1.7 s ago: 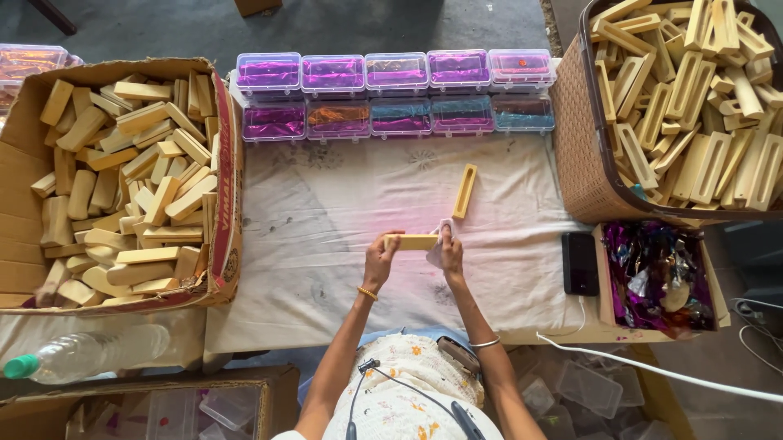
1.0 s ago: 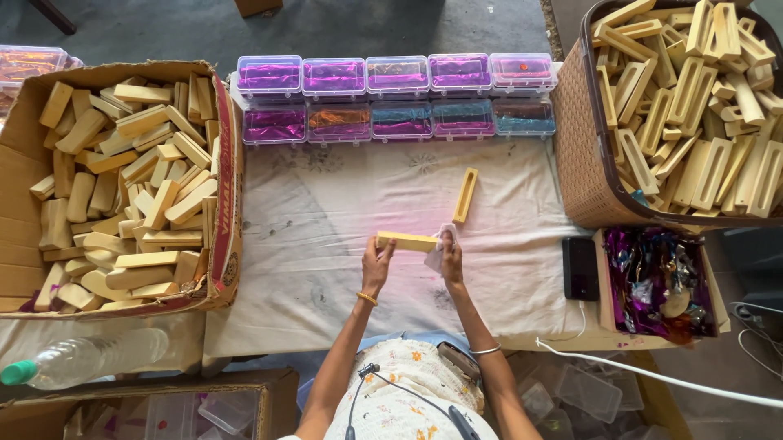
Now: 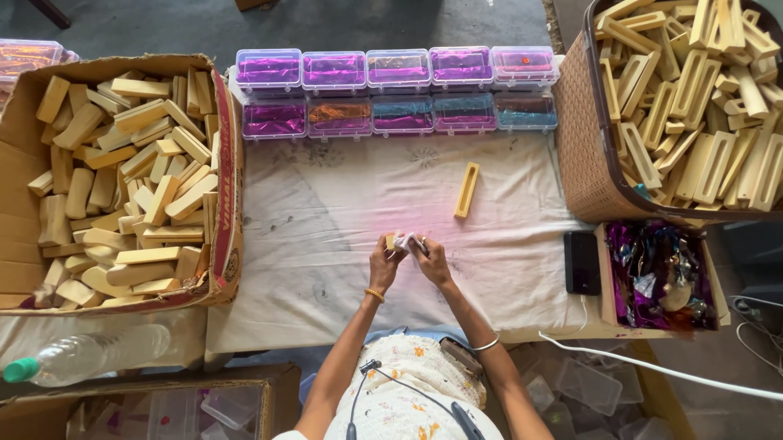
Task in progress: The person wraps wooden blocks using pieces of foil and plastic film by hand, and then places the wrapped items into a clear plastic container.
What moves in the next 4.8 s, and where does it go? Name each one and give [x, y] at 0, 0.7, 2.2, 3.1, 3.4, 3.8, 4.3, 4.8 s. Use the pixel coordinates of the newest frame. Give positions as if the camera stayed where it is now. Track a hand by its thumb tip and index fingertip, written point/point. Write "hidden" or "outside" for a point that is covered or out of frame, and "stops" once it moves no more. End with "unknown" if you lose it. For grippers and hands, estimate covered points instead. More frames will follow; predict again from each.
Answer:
slotted wooden block: [396, 243] [395, 238] [391, 244] [398, 246] [404, 245] [406, 240] [405, 237] [413, 236]
small white cloth: [407, 243] [403, 251] [407, 251] [395, 250] [408, 250] [427, 241] [404, 240] [429, 245]
left hand: [407, 249]/[399, 234] [386, 233]/[392, 227] [372, 237]/[380, 235] [385, 238]/[387, 232] [388, 238]/[388, 230] [392, 238]/[388, 230] [395, 232]/[391, 227] [404, 234]/[397, 223]
right hand: [411, 241]/[408, 240] [401, 244]/[403, 242] [408, 256]/[409, 241] [400, 256]/[397, 243] [411, 250]/[404, 238] [437, 246]/[434, 237] [410, 244]/[408, 229] [429, 241]/[429, 235]

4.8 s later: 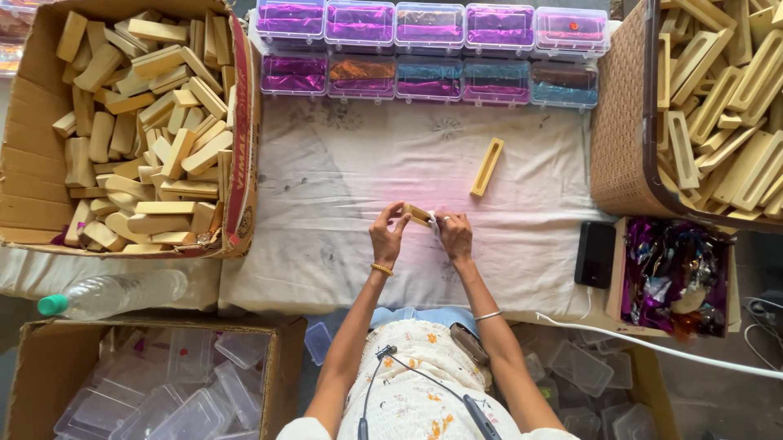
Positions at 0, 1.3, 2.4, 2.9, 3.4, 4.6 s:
slotted wooden block: [418, 215] [421, 208] [401, 209] [417, 229] [427, 229] [414, 221]
small white cloth: [434, 224] [423, 212] [424, 221] [425, 209] [436, 212] [443, 211]
left hand: [409, 214]/[402, 202] [418, 213]/[414, 203] [404, 214]/[407, 218] [421, 223]/[421, 238] [425, 238]/[417, 228] [399, 223]/[389, 218]
right hand: [434, 220]/[435, 214] [427, 213]/[425, 203] [435, 220]/[436, 210] [423, 216]/[427, 193] [445, 206]/[449, 196] [449, 200]/[450, 199]

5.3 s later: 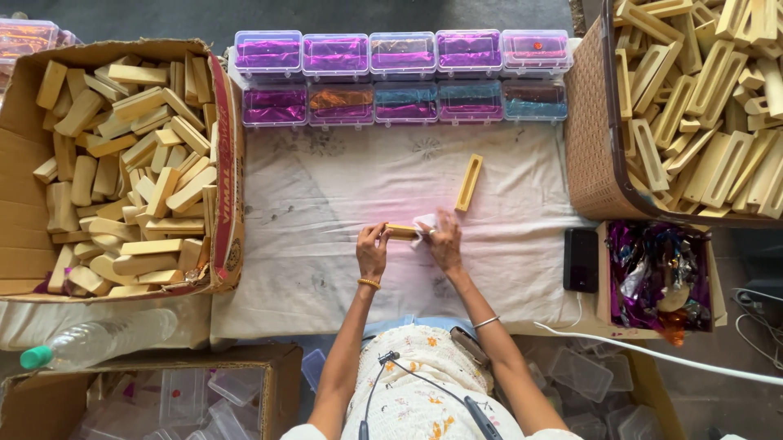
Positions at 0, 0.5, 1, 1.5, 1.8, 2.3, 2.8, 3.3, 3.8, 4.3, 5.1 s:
small white cloth: [423, 227] [407, 234] [424, 238] [406, 224] [407, 225] [407, 229] [431, 234] [407, 229] [419, 226] [415, 219] [423, 221]
left hand: [390, 230]/[387, 221] [406, 231]/[403, 214] [404, 227]/[400, 208] [399, 227]/[396, 211] [400, 230]/[401, 212] [404, 229]/[401, 215] [398, 227]/[394, 216] [403, 228]/[399, 215] [404, 226]/[396, 213] [385, 211]/[383, 203] [377, 209]/[376, 202]
right hand: [423, 233]/[418, 220] [414, 232]/[411, 217] [434, 234]/[429, 220] [414, 229]/[413, 218] [414, 233]/[416, 220] [411, 230]/[415, 222] [433, 225]/[439, 222] [410, 239]/[410, 218] [424, 236]/[423, 223] [417, 229]/[414, 212] [424, 228]/[426, 215]

